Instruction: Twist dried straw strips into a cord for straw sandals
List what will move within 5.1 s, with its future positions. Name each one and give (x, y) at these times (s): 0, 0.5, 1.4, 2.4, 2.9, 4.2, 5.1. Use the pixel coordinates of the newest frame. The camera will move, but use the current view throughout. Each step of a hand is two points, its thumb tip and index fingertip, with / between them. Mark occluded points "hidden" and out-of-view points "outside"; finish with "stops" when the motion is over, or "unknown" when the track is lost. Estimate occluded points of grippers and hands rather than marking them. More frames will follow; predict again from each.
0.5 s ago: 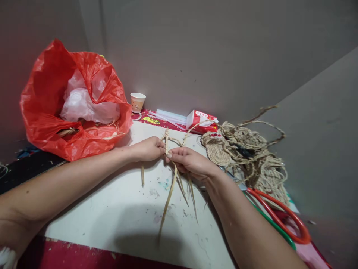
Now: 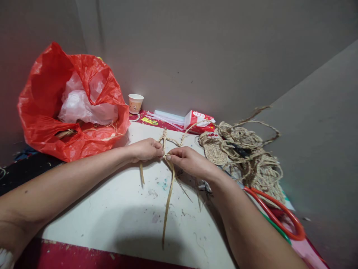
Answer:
left hand: (167, 156)/(161, 159) (166, 155)/(161, 158) (172, 152)/(163, 157) (161, 161)/(161, 163) (160, 148)/(155, 156) (165, 157)/(161, 160) (172, 154)/(162, 158)
right hand: (167, 158)/(172, 165) (170, 158)/(172, 167) (167, 145)/(170, 156) (160, 155)/(173, 162) (162, 150)/(169, 157) (161, 161)/(162, 171) (161, 149)/(167, 163)

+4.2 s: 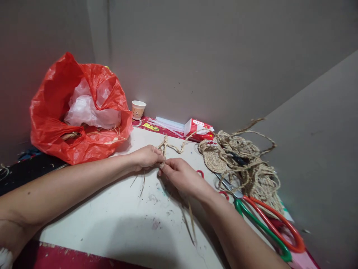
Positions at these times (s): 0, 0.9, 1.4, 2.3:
left hand: (166, 162)/(162, 165) (174, 160)/(163, 163) (166, 160)/(163, 166) (167, 153)/(167, 161)
right hand: (162, 166)/(163, 177) (163, 154)/(169, 168) (165, 157)/(175, 168) (166, 154)/(171, 164)

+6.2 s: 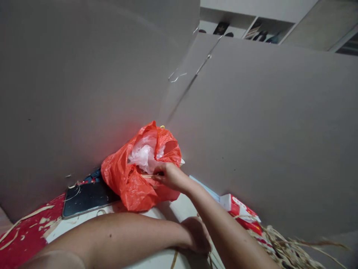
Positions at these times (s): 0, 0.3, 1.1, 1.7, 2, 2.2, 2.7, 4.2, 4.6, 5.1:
braided straw cord with loose ends: hidden (207, 231) (217, 236) (220, 239) (220, 239) (218, 237) (223, 240) (223, 246) (224, 247) (222, 244)
pale dried straw strip: (148, 176) (190, 165) outside (242, 258) (252, 268) outside outside (222, 267) outside outside
right hand: (156, 179)/(155, 182) (192, 166)/(191, 172) (233, 247)/(230, 245) (228, 237)/(229, 240) (240, 243)/(238, 246) (231, 253)/(233, 255) (235, 251)/(235, 248) (223, 249)/(230, 258) (225, 250)/(232, 257) (225, 250)/(234, 253)

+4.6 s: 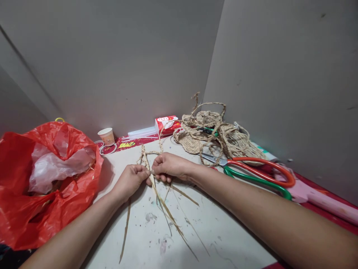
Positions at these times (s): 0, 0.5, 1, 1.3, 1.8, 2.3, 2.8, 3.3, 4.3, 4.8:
left hand: (154, 171)/(151, 181) (152, 171)/(148, 181) (152, 172)/(148, 183) (151, 172)/(148, 183) (149, 171)/(147, 181) (148, 169)/(146, 175) (148, 168)/(146, 177) (148, 167)/(145, 177) (149, 168)/(147, 178) (149, 167)/(150, 177)
right hand: (154, 173)/(156, 175) (157, 172)/(158, 169) (177, 113)/(189, 117) (196, 105)/(204, 106) (149, 181)/(156, 183) (157, 167)/(158, 168) (150, 165)/(155, 173) (155, 171)/(165, 174) (149, 174)/(156, 182) (150, 171)/(156, 178)

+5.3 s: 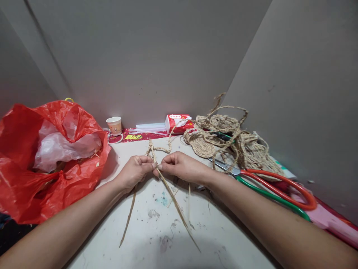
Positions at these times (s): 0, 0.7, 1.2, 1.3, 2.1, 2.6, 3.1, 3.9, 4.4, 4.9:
braided straw cord with loose ends: (155, 164) (154, 164) (153, 165) (152, 166) (154, 165) (155, 166) (157, 167) (157, 167) (152, 167) (153, 171)
left hand: (160, 164)/(157, 171) (158, 164)/(157, 169) (159, 163)/(156, 169) (158, 161)/(154, 168) (159, 165)/(155, 164) (161, 165)/(154, 166) (155, 168)/(160, 170) (157, 178)/(162, 173) (153, 171)/(156, 178) (155, 174)/(150, 179)
right hand: (159, 168)/(170, 173) (158, 168)/(161, 175) (155, 171)/(158, 181) (154, 178)/(154, 187) (153, 163)/(157, 175) (155, 167)/(166, 178) (161, 172)/(171, 178) (154, 169)/(167, 177) (151, 170)/(157, 179) (152, 174)/(160, 184)

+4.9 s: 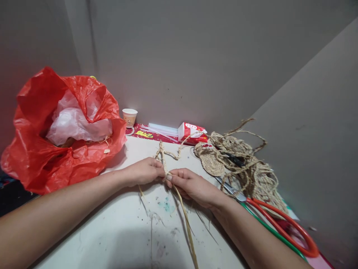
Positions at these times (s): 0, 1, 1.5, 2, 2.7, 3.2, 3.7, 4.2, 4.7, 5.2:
braided straw cord with loose ends: (165, 173) (163, 175) (167, 171) (167, 172) (167, 173) (172, 170) (171, 169) (170, 173) (170, 173) (175, 174)
left hand: (167, 176)/(161, 179) (168, 177)/(159, 180) (176, 175)/(165, 178) (172, 179)/(167, 184) (160, 187)/(160, 185) (178, 203)/(169, 212) (171, 175)/(171, 179) (175, 174)/(164, 179) (176, 177)/(165, 182) (181, 175)/(168, 179)
right hand: (165, 175)/(169, 187) (162, 185)/(165, 198) (170, 188)/(184, 208) (165, 173)/(173, 188) (167, 176)/(177, 187) (168, 170)/(172, 180) (169, 172)/(174, 180) (171, 179)/(173, 187) (173, 180)/(174, 191) (165, 210)/(172, 224)

